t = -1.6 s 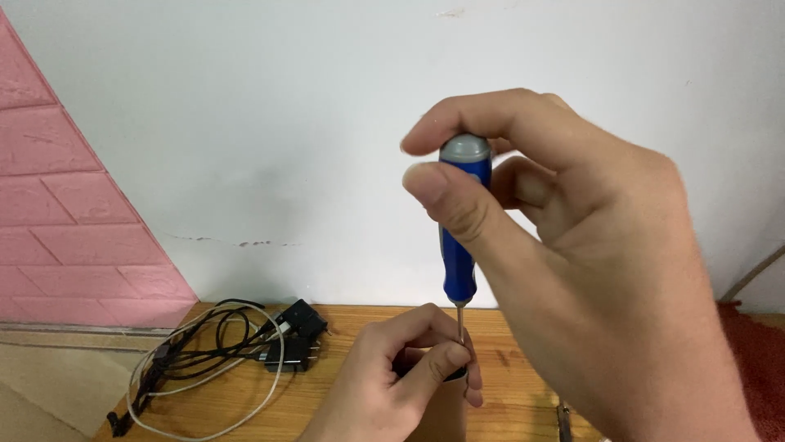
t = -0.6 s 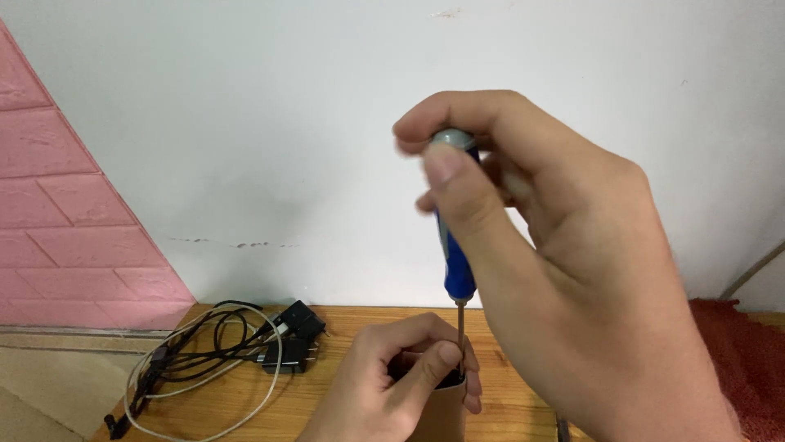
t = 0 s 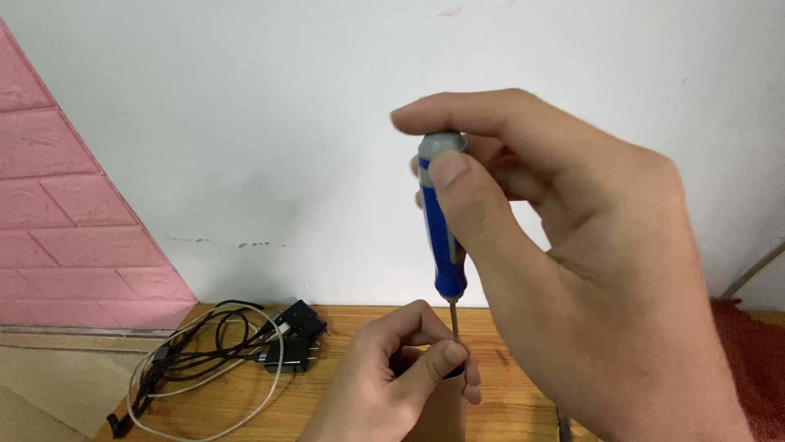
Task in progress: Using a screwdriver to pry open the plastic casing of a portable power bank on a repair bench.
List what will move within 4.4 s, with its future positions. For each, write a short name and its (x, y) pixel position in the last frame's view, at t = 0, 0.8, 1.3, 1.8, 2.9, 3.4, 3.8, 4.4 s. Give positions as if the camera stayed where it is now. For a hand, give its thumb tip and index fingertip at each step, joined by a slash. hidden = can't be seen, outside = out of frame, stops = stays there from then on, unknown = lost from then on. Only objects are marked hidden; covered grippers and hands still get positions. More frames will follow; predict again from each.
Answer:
blue and grey screwdriver: (446, 252) (443, 245) (457, 254) (446, 260) (438, 272) (559, 206) (549, 211) (535, 216)
rose-gold power bank: (440, 411) (437, 410) (439, 414) (438, 415) (436, 416) (448, 390) stops
left hand: (464, 339)/(446, 365) (460, 335)/(462, 365) (470, 340)/(452, 371) (467, 341)/(468, 362) (466, 373)/(473, 365) (481, 415)/(518, 377) (484, 414)/(515, 382) (485, 412)/(502, 390)
right hand: (526, 123)/(487, 208) (493, 117)/(459, 197) (523, 141)/(486, 214) (515, 144)/(481, 212) (472, 130)/(441, 196) (581, 77)/(539, 158) (559, 93)/(522, 167) (541, 98)/(511, 177)

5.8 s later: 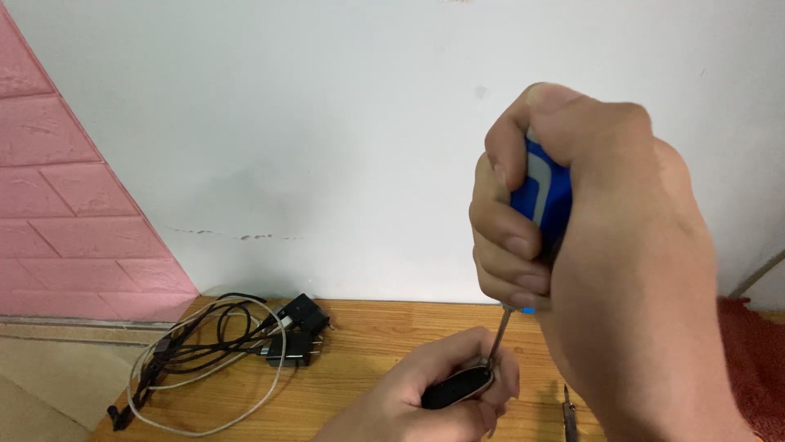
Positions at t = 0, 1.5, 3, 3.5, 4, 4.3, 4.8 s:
blue and grey screwdriver: (545, 221) (475, 234) (464, 237) (471, 253) (462, 290) (415, 337) (512, 333)
rose-gold power bank: (457, 390) (441, 410) (423, 395) (438, 415) outside outside outside
left hand: (497, 412)/(494, 399) (469, 334)/(477, 368) (439, 330)/(463, 340) (446, 320)/(492, 365) (443, 332)/(499, 417) (429, 325)/(497, 433) (436, 377)/outside
right hand: (538, 148)/(523, 186) (509, 95)/(434, 139) (498, 109)/(411, 123) (468, 102)/(398, 162) (418, 164)/(390, 175) (344, 255)/(326, 183) (469, 264)/(455, 189)

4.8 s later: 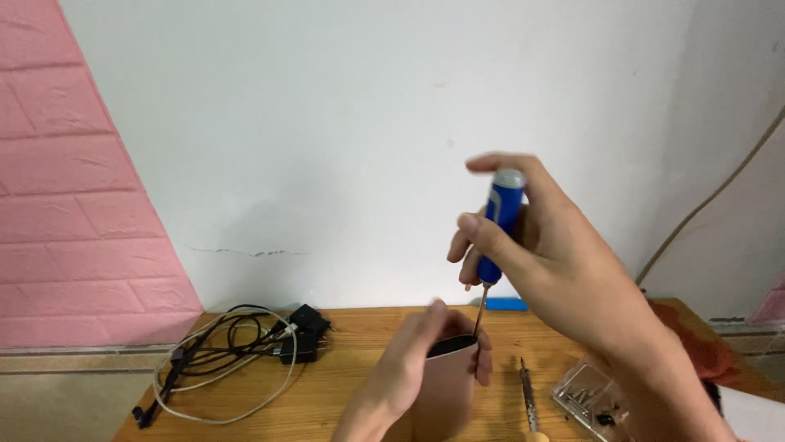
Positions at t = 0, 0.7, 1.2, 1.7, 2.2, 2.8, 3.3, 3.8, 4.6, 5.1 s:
blue and grey screwdriver: (492, 258) (540, 322) (565, 417) outside outside outside stops
rose-gold power bank: (444, 387) (453, 426) (401, 411) (419, 424) (383, 408) (406, 406) (412, 406) (413, 402) (412, 403) (421, 407)
left hand: (448, 303)/(491, 355) (494, 408)/(476, 384) (428, 384)/(399, 375) (442, 401)/(416, 388) (404, 383)/(382, 372) (414, 393)/(402, 371) (422, 396)/(406, 366) (420, 394)/(409, 363) (421, 396)/(410, 363) (434, 411)/(430, 367)
right hand: (468, 217)/(458, 183) (515, 309)/(509, 341) (534, 365)/(543, 351) (620, 387)/(605, 384) outside outside outside outside outside outside

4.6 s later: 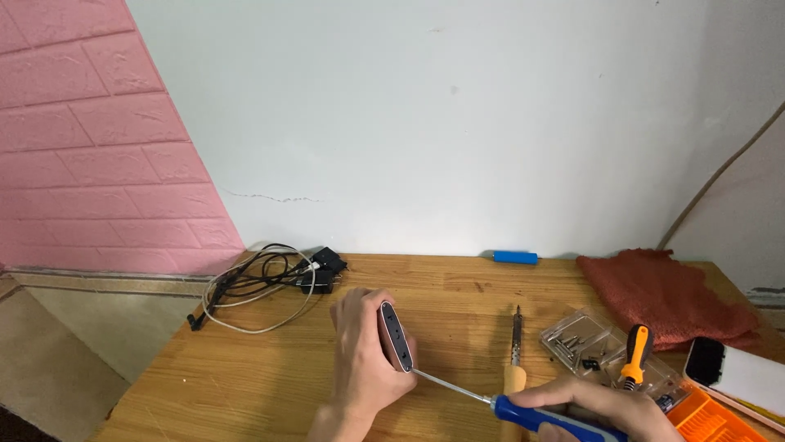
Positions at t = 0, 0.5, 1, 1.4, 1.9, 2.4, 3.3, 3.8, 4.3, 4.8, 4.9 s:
left hand: (402, 334)/(391, 303) (414, 349)/(409, 308) (426, 370)/(426, 327) (425, 366)/(422, 323) (423, 362)/(420, 320) (419, 358)/(418, 319) (418, 338)/(408, 313) stops
right hand: (538, 438)/(511, 400) (530, 413)/(508, 396) unknown

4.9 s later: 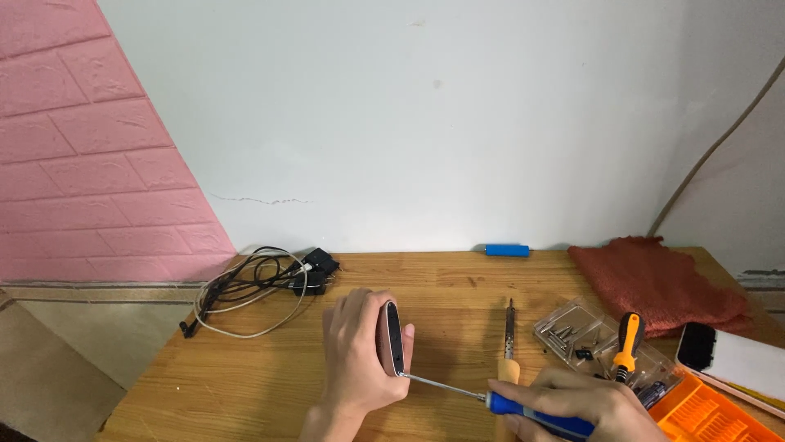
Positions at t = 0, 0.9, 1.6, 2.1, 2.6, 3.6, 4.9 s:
blue and grey screwdriver: (504, 404) (520, 413) (517, 408) (513, 412) (507, 418) (507, 422) (513, 425)
left hand: (408, 330)/(394, 311) (425, 370)/(427, 325) (418, 362)/(418, 316) (421, 367)/(421, 321) (421, 377)/(420, 327) (417, 376)/(421, 332) (420, 383)/(427, 332)
right hand: (514, 427)/(492, 380) (514, 406)/outside (520, 404)/(518, 421) (523, 410)/(493, 412) (511, 412)/outside (508, 441)/(489, 403) (507, 430)/outside

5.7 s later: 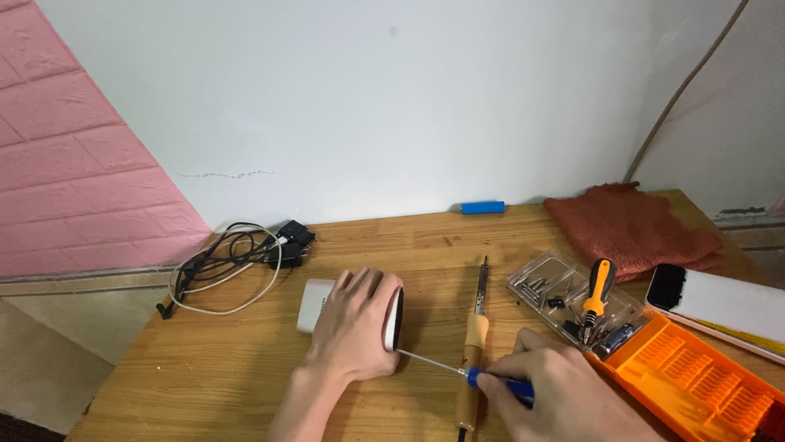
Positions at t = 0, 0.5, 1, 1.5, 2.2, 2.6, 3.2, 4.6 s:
left hand: (398, 346)/(398, 290) (395, 344)/(398, 295) (397, 342)/(400, 302) (392, 346)/(396, 300) (386, 327)/(380, 288) (386, 326)/(380, 287) (389, 329)/(384, 289) (392, 348)/(402, 303)
right hand: (476, 380)/(494, 404) (482, 365)/(487, 401) (480, 383)/(520, 423) (484, 383)/(463, 351) (477, 357)/(508, 398) (488, 354)/(499, 389) (484, 357)/(475, 381) (473, 375)/(492, 418)

